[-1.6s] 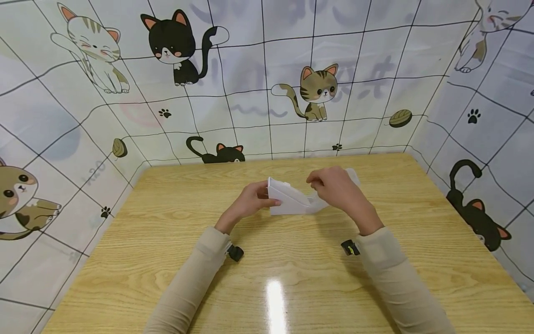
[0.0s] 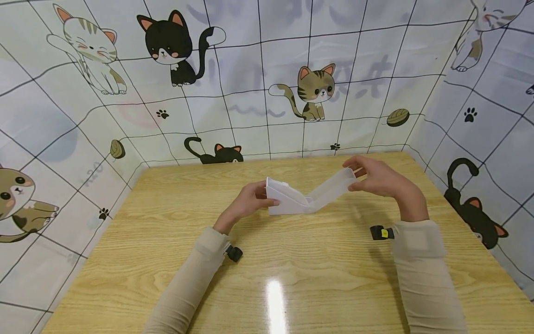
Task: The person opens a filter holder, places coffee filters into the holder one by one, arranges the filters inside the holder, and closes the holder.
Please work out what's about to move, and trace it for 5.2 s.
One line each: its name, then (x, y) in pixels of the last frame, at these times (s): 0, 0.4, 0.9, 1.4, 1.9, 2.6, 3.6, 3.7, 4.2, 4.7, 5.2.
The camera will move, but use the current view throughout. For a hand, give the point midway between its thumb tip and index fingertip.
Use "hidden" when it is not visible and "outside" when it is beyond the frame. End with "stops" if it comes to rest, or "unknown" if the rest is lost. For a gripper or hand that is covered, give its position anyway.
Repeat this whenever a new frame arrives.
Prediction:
translucent hinged filter holder lid: (332, 187) (331, 187) (329, 188) (327, 188) (325, 187) (318, 186) (311, 186) (309, 186) (307, 186) (305, 187) (302, 187)
right hand: (348, 177) (347, 177) (346, 177) (341, 175) (335, 172) (323, 171) (314, 173) (314, 174) (310, 177) (307, 178) (306, 181)

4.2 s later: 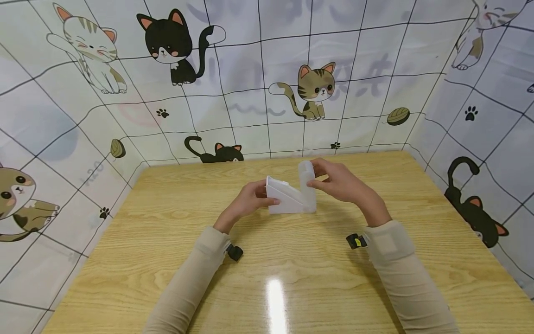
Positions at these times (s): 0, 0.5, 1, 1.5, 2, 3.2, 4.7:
translucent hinged filter holder lid: (307, 185) (305, 185) (303, 185) (302, 185) (300, 187) (295, 187) (288, 190)
right hand: (310, 176) (308, 177) (306, 180) (305, 182) (303, 185) (299, 189) (297, 192)

